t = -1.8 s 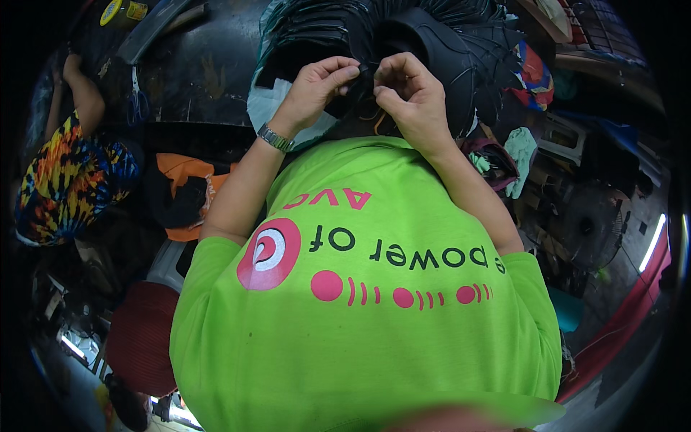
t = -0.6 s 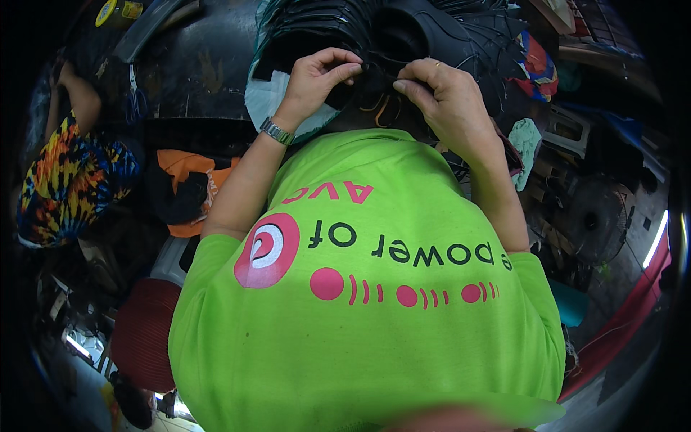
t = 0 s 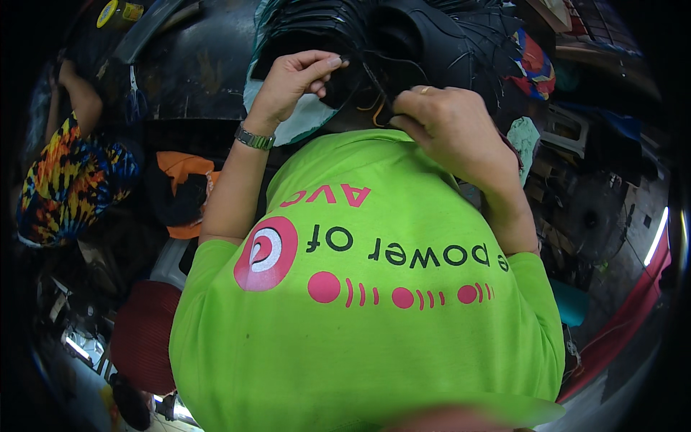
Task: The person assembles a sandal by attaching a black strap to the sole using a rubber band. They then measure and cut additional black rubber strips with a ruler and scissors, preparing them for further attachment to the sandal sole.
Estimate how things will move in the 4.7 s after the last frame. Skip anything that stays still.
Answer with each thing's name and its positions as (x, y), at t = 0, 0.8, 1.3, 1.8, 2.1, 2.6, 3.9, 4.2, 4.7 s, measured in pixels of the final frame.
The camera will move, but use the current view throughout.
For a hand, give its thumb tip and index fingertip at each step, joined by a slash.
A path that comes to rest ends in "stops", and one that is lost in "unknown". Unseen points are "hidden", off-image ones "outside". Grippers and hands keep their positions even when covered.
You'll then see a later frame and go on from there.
bundle of black and teal shoe uppers: (367, 30) (367, 30) (367, 30) (367, 30) (367, 30) (367, 30) (555, 8) (589, 63) (608, 49)
black tie strap: (373, 78) (344, 50) (356, 70) (361, 67) (356, 59) (357, 63) hidden hidden hidden
left hand: (337, 64)/(345, 58) (341, 68)/(351, 69) (351, 74)/(350, 66) (348, 71)/(353, 66) (312, 56)/(313, 60) (333, 77)/(334, 71) (415, 26)/outside (490, 74)/(490, 59) (546, 44)/(541, 26)
right hand: (397, 119)/(404, 110) (360, 72)/(339, 53) (365, 72)/(361, 59) (368, 78)/(369, 68) (386, 90)/(389, 79) (379, 60)/(378, 53) unknown

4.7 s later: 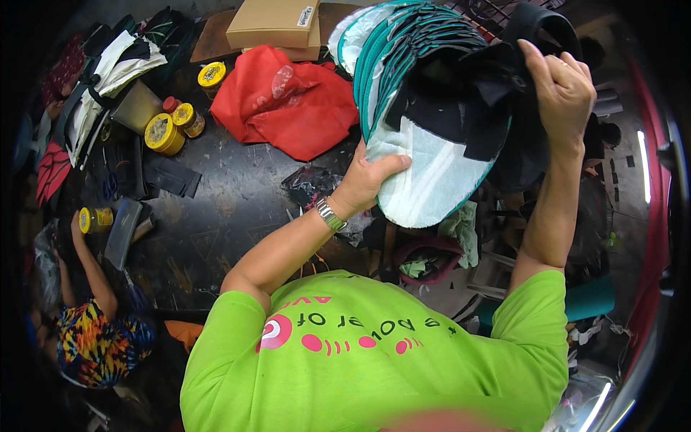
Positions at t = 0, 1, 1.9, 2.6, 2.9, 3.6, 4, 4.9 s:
bundle of black and teal shoe uppers: (475, 108) (550, 198) (530, 67) (405, 46) (414, 69) hidden hidden hidden
open cardboard box of templates: (374, 137) (374, 137) (435, 84) (409, 116) (405, 120) (420, 122) (439, 133) (439, 133)
left hand: (406, 164)/(402, 136) (407, 91)/(407, 71) (401, 126)/(399, 123) (380, 155)/(372, 153) (370, 139)/(350, 117) (387, 106)/(385, 82) (320, 254)/(326, 256) (278, 340)/(277, 343)
right hand: (519, 48)/(535, 69) (629, 172)/(628, 154) (570, 30)/(567, 20) (410, 49)/(411, 35) (444, 110)/(447, 106) (451, 135)/(454, 123) (437, 246)/(429, 238) (373, 329)/(370, 329)

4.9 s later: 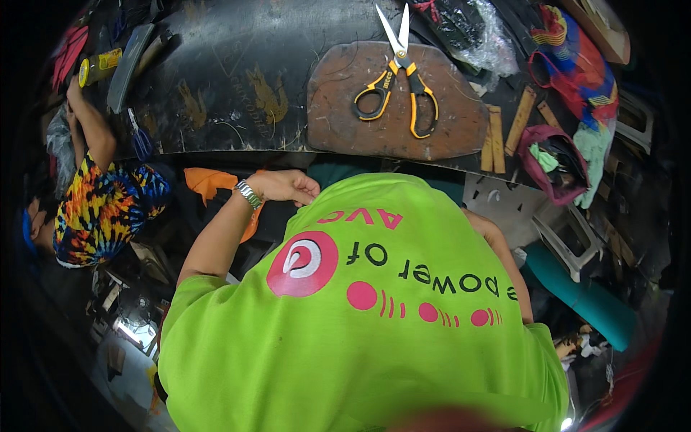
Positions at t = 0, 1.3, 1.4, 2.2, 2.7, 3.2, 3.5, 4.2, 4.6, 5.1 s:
left hand: (316, 206)/(313, 210) (295, 190)/(301, 174) (259, 158)/(259, 144) (215, 387)/(215, 398) unknown
right hand: (443, 227)/(438, 225) (325, 119)/(327, 101) (299, 129)/(297, 104) outside unknown

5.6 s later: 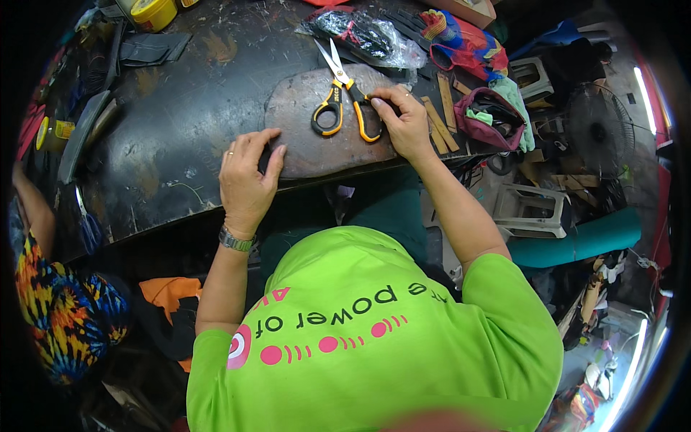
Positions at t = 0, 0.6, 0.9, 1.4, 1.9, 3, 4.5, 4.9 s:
yellow and black scissors: (343, 90) (343, 90) (332, 88) (355, 95) (481, 35) (477, 58) stops
clear plastic bag of black pieces: (365, 39) (365, 39) (365, 39) (365, 39) (365, 39) (246, 28) (195, 53) (195, 53)
left hand: (279, 148)/(274, 132) (246, 144)/(240, 129) (242, 143)/(237, 131) (266, 55)/(269, 41) (313, 46)/(355, 16) (199, 48)/(199, 23) (330, 159)/(321, 96) (322, 74)/(319, 59)
right hand: (375, 101)/(373, 95) (350, 112)/(358, 88) (311, 104)/(334, 76) (346, 97)/(353, 76) (473, 39)/(475, 27) (429, 46)/(429, 31) (403, 86)/(403, 71) (398, 98)/(392, 85)

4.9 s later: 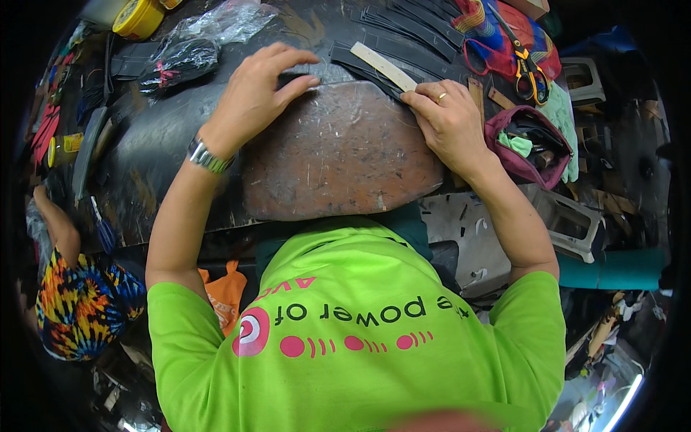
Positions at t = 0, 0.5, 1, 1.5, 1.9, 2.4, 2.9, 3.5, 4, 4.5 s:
stack of black strips with cream template: (378, 70) (386, 77) (390, 78) (390, 78) (374, 63) (331, 153) (313, 148) (319, 141) (314, 135) (329, 138)
left hand: (314, 84)/(312, 62) (342, 73)/(369, 53) (344, 63)/(370, 51) (345, 61)/(373, 50) (313, 60)/(333, 44) (285, 168)/(306, 137) (293, 184)/(297, 168) (308, 161)/(310, 145) (249, 251)/(242, 243) (304, 194)/(317, 154)
right hand: (414, 109)/(406, 94) (473, 147)/(474, 128) (480, 163)/(483, 148) (482, 166)/(481, 153) (476, 168)/(478, 155) (448, 160)/(447, 149) (364, 168)/(357, 142) (362, 166)/(359, 139) (363, 163)/(357, 135) (388, 166)/(379, 139)

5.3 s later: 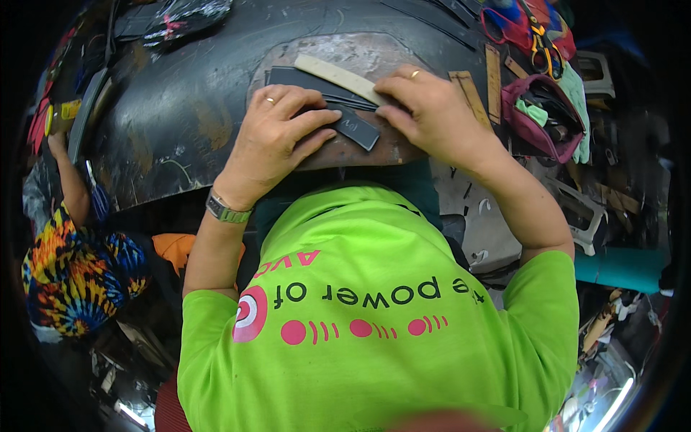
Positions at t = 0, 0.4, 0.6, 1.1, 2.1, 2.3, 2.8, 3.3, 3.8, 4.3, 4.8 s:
stack of black strips with cream template: (335, 84) (338, 81) (333, 81) (326, 80) (330, 88) (327, 89) (322, 92) (335, 88) (345, 49) (317, 71) (315, 65)
single marked black strip: (340, 121) (339, 119) (332, 117) (332, 117) (332, 117) (332, 117) (332, 117) (339, 119) (341, 105) (207, 114) (189, 118)
left hand: (322, 133)/(328, 113) (323, 137)/(326, 119) (289, 110)/(281, 84) (286, 102)/(274, 62) (277, 100)/(283, 70) (275, 100)/(281, 70) (273, 102)/(277, 68) (300, 123)/(302, 95) (337, 118)/(346, 105) (216, 124)/(212, 116) (263, 86)/(252, 70)
right hand: (381, 110)/(377, 85) (387, 111)/(383, 83) (377, 106)/(371, 73) (377, 100)/(361, 64) (489, 88)/(491, 70) (571, 106)/(572, 99) (534, 107)/(535, 96) (417, 95)/(420, 68) (375, 71)/(383, 47) (354, 89)/(360, 63) (359, 83)/(367, 59)

